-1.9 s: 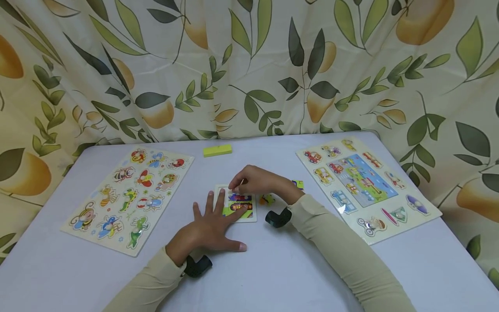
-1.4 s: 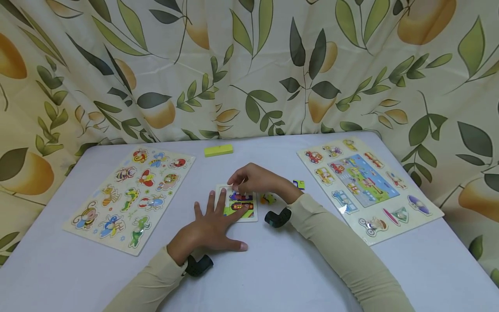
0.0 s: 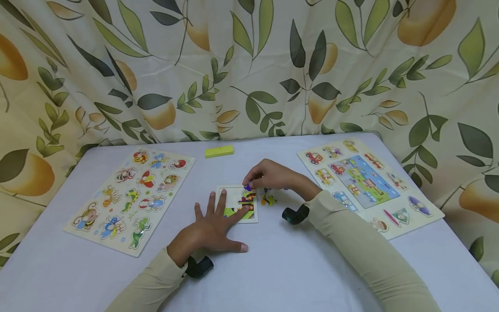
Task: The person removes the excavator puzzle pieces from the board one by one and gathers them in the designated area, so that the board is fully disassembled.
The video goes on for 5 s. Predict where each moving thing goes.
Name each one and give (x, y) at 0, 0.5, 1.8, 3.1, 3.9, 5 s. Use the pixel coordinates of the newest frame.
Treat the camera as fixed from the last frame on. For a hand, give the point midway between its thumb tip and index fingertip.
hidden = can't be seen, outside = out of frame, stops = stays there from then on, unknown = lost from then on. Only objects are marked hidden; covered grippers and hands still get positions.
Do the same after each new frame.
purple center jigsaw piece: (249, 187) (264, 190) (282, 200) (284, 204) stops
right hand: (256, 185) (272, 186) (288, 194) (273, 186) (255, 190) (250, 197)

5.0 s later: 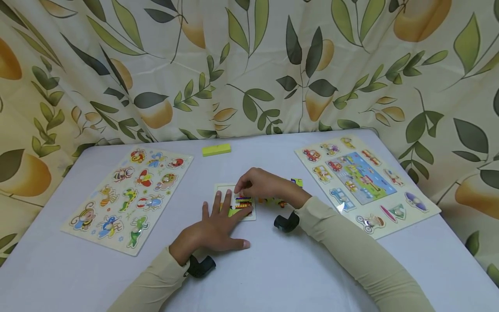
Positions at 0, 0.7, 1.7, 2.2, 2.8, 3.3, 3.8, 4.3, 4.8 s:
purple and yellow striped jigsaw piece: (244, 199) (244, 198) (267, 200) (280, 197) (294, 196) stops
right hand: (247, 195) (249, 193) (272, 192) (286, 191) (299, 189) (300, 193) (301, 191) (298, 184) (280, 182)

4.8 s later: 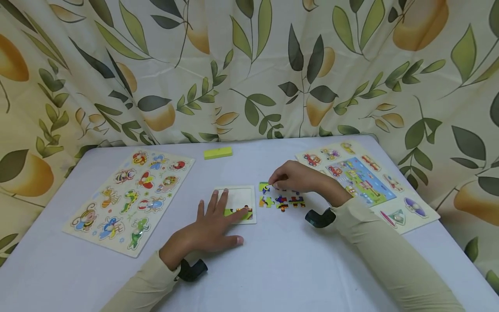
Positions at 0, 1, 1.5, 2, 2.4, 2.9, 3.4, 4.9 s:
green and blue corner jigsaw piece: hidden (223, 213) (223, 213) (223, 213) (223, 214) (222, 214) (227, 208) (264, 214)
left hand: (255, 224) (247, 231) stops
right hand: (281, 185) (238, 197) (231, 203) (228, 202) (227, 205) (229, 207) (234, 199) (271, 207)

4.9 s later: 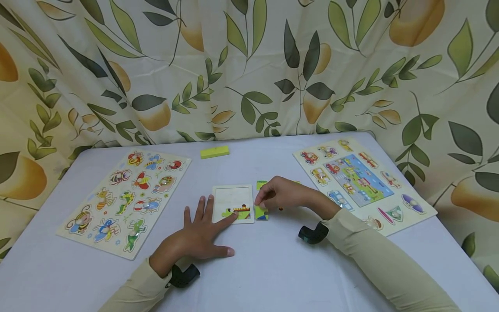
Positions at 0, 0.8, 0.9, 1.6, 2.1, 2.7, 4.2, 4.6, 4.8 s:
lime green edge jigsaw piece: (231, 213) (231, 213) (231, 213) (231, 213) (231, 213) (231, 212) (240, 206) (250, 206) (258, 206)
left hand: (244, 231) (252, 228) stops
right hand: (268, 206) (270, 207) (270, 205) (254, 198) (241, 203) (237, 204) (246, 199) (257, 199) (262, 200)

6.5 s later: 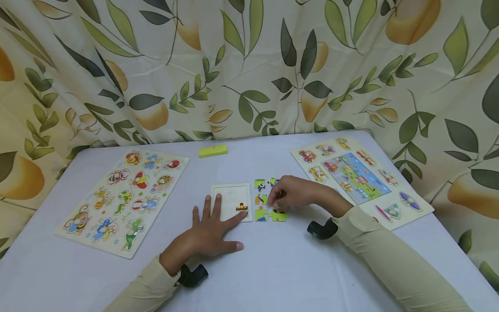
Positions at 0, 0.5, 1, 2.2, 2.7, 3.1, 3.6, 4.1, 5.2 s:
green and orange corner jigsaw piece: (242, 209) (242, 209) (242, 209) (242, 209) (242, 210) (242, 210) (243, 211) (243, 210) (276, 205)
right hand: (281, 206) (271, 197) (257, 194) (245, 197) (246, 198) (246, 200) (249, 205) (250, 205) (281, 198)

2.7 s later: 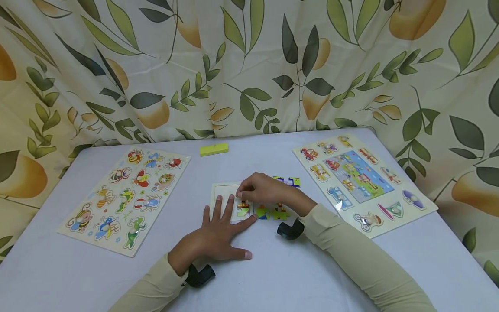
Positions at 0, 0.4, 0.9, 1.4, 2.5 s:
green and orange corner jigsaw piece: (243, 209) (243, 209) (244, 210) (244, 209) (278, 204)
right hand: (247, 197) (247, 199) (250, 204) (252, 204) (283, 196)

